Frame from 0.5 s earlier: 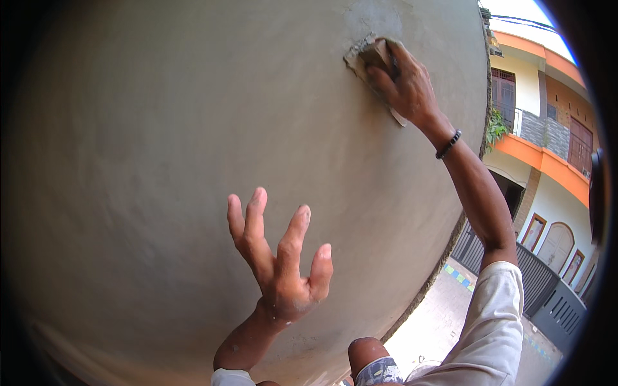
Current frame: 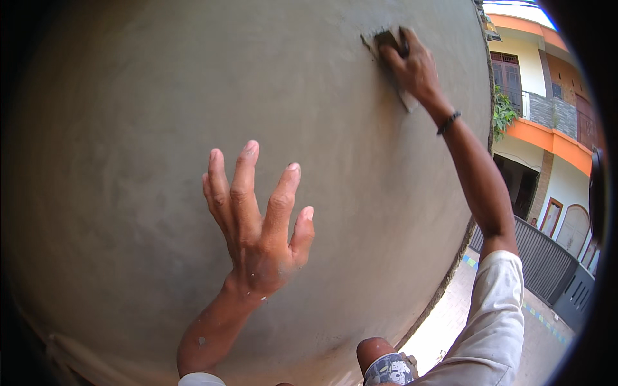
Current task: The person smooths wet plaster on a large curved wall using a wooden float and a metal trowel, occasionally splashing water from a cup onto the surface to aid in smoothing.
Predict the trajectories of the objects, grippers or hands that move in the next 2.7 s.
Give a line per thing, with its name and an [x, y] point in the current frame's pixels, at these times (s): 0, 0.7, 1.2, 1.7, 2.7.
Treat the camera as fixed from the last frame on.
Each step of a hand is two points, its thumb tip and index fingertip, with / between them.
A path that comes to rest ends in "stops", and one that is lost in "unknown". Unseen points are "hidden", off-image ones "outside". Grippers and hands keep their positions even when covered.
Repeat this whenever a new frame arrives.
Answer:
metal plastering trowel: [391, 60] [449, 82] [410, 59] [471, 161] [384, 239]
left hand: [304, 209]/[300, 168] [321, 200]/[323, 163] [365, 135]/[377, 90] [384, 127]/[387, 87] [374, 165]/[376, 122]
right hand: [394, 37]/[411, 23] [440, 59]/[453, 57] [422, 44]/[434, 34] [470, 148]/[478, 146] [386, 247]/[394, 222]

